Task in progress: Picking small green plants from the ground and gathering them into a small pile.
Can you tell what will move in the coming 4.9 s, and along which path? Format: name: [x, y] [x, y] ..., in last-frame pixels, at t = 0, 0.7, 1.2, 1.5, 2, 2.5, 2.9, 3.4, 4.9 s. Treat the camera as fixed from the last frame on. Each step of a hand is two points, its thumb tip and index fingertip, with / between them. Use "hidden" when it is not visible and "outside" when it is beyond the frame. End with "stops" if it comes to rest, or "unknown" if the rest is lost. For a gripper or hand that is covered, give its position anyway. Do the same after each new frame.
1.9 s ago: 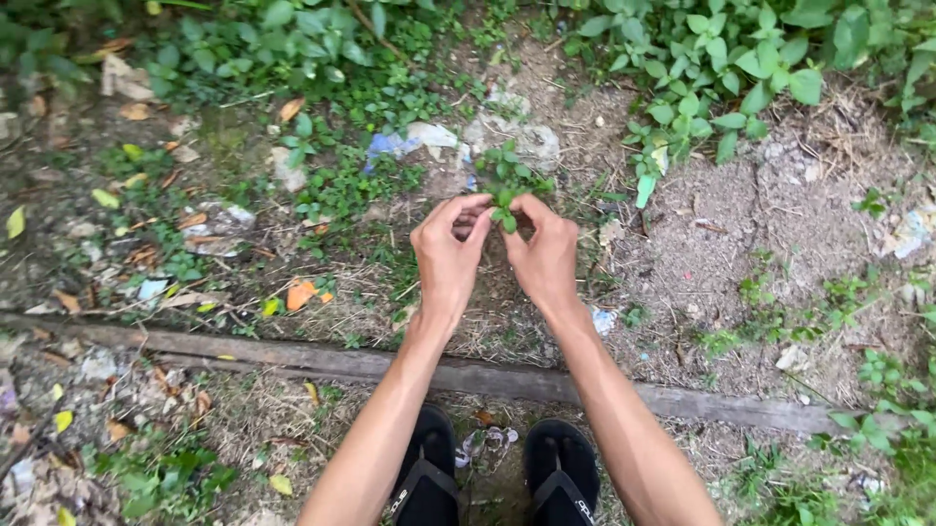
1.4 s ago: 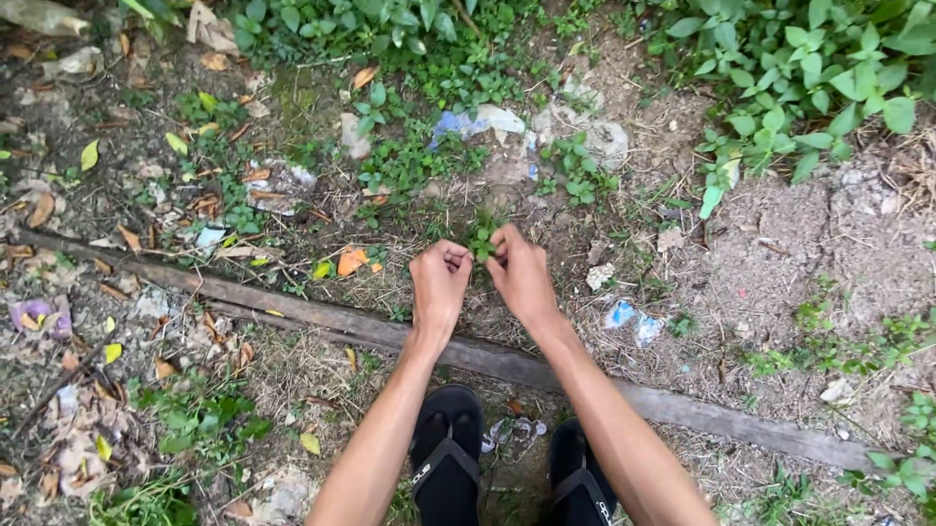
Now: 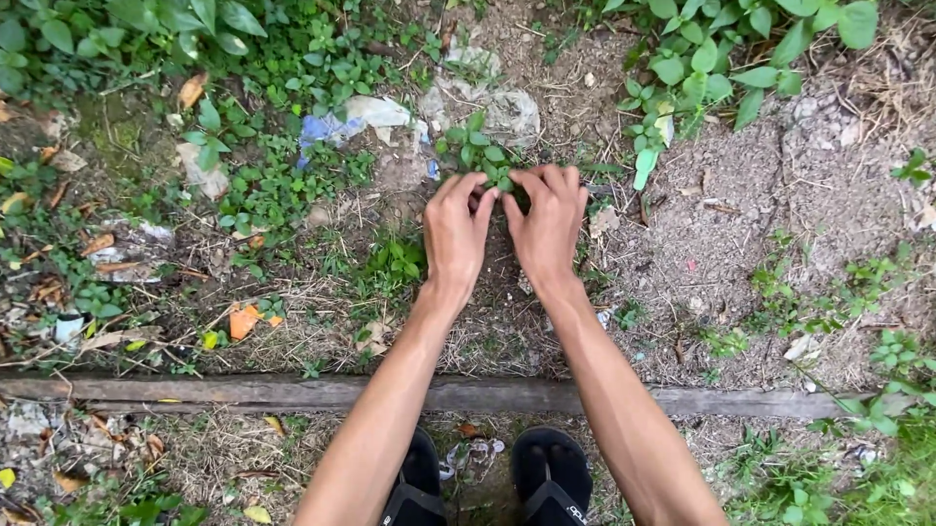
small leafy green sprig: [496, 171] [530, 191] [394, 264] [385, 267] hidden hidden hidden hidden hidden
left hand: [491, 195]/[487, 177] [521, 216]/[516, 200] [390, 290]/[371, 281] [376, 300]/[369, 291] [391, 279]/[374, 267] [463, 185]/[439, 138] [472, 166]/[477, 144] [475, 167]/[483, 144] [387, 317]/[328, 248]
right hand: [506, 198]/[515, 174] [540, 216]/[545, 209] [409, 288]/[402, 273] [394, 304]/[388, 287] [441, 262]/[441, 252] [504, 189]/[512, 150] [502, 163]/[501, 145] [511, 161]/[507, 158] [386, 318]/[353, 243]

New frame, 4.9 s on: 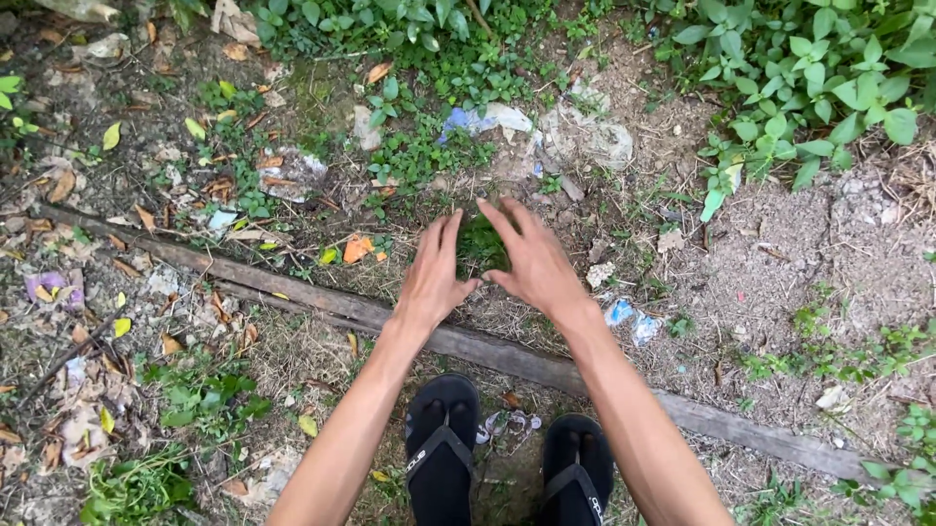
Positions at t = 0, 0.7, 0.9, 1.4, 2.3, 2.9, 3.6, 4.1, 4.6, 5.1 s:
small bunch of picked green weeds: [480, 243] [466, 259] [469, 261] [464, 263] [156, 413] [125, 453] [180, 440] [115, 469] outside outside
left hand: [477, 282]/[453, 209] [464, 285]/[455, 252] [462, 281]/[454, 253] [450, 281]/[447, 255] [173, 429]/[134, 413] [191, 464]/[91, 448] [227, 447]/[166, 430] [146, 484]/[77, 484] outside outside
right hand: [485, 274]/[484, 202] [482, 276]/[464, 246] [478, 272]/[462, 242] [470, 280]/[456, 250] [182, 414]/[140, 400] [169, 464]/[89, 431] [217, 438]/[134, 439] [147, 458]/[90, 455] outside outside

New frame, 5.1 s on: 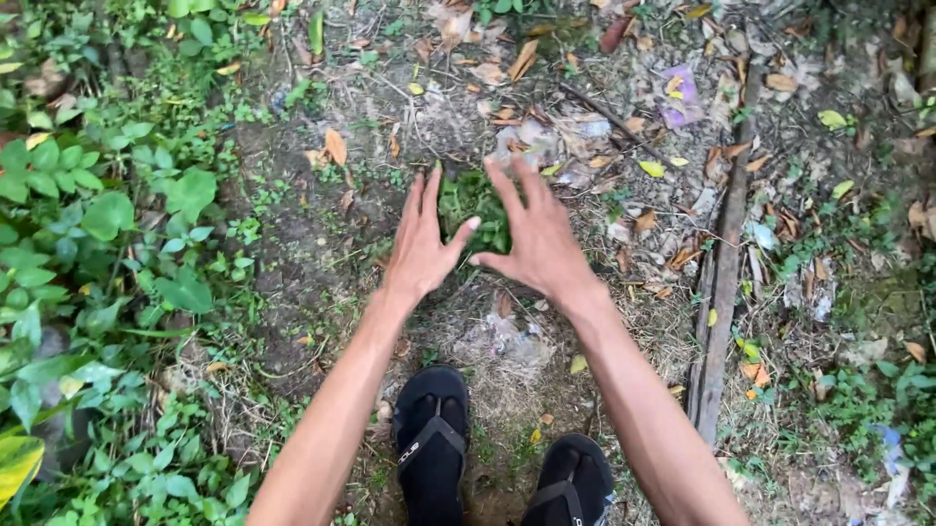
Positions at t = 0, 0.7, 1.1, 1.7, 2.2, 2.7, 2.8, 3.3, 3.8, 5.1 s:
small bunch of picked green weeds: [480, 213] [482, 239] [483, 239] [492, 240] [495, 243] [499, 237] [500, 237] hidden hidden hidden
loose heap of long-stemmed green weeds: [468, 207] [478, 228] [481, 233] [491, 237] [492, 242] [497, 241] [498, 244] hidden hidden hidden
left hand: [477, 227]/[432, 167] [498, 294]/[465, 179] [480, 288]/[470, 192] [480, 281]/[481, 200] [478, 280]/[482, 203] [479, 279]/[479, 194] [478, 286]/[477, 185] unknown
right hand: [472, 261]/[495, 159] [495, 290]/[467, 180] [509, 270]/[484, 180] [519, 277]/[499, 203] [523, 268]/[499, 208] [536, 263]/[501, 199] [544, 264]/[498, 183] unknown

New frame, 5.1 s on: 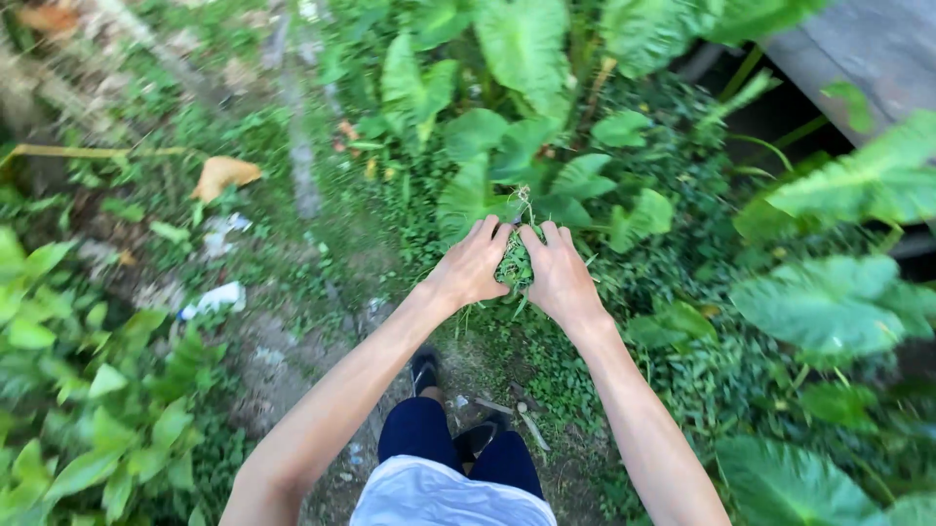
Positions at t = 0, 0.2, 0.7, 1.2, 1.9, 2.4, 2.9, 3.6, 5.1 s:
small bunch of picked green weeds: [513, 263] [442, 239] [308, 155] [247, 70] outside outside outside outside outside
loose heap of long-stemmed green weeds: [513, 263] [442, 239] [308, 155] [247, 70] outside outside outside outside outside
left hand: [501, 292]/[506, 230] [438, 272]/[430, 209] [313, 190]/[291, 128] [252, 101]/[227, 42] outside outside outside outside outside
right hand: [528, 296]/[525, 232] [458, 268]/[445, 206] [335, 169]/[300, 119] [271, 82]/[235, 34] outside outside outside outside outside

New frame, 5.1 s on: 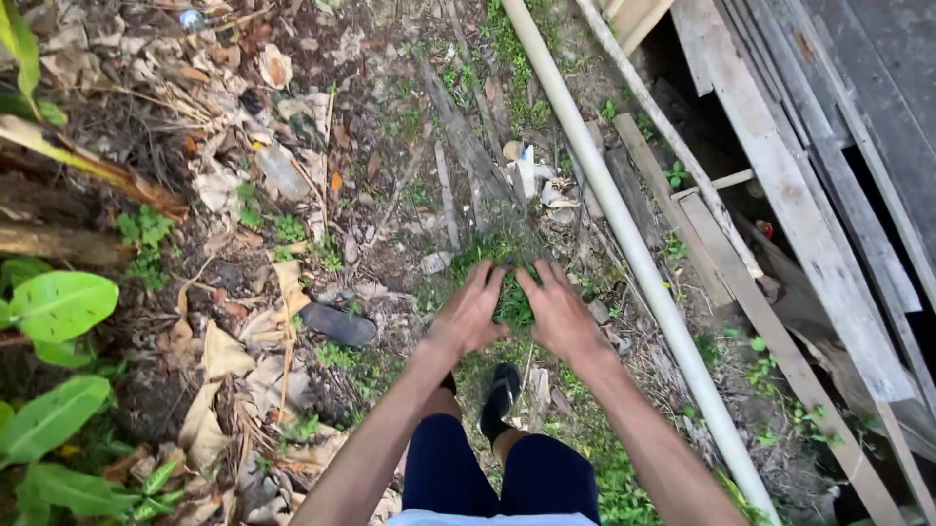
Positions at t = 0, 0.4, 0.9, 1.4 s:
small bunch of picked green weeds: [512, 300] [494, 250] [491, 251] [498, 247]
loose heap of long-stemmed green weeds: [512, 300] [494, 250] [491, 251] [498, 247]
left hand: [503, 328]/[500, 264] [482, 274]/[486, 223] [484, 266]/[489, 235] [491, 259]/[488, 234]
right hand: [544, 325]/[521, 267] [517, 272]/[502, 229] [505, 266]/[496, 236] [496, 267]/[503, 241]

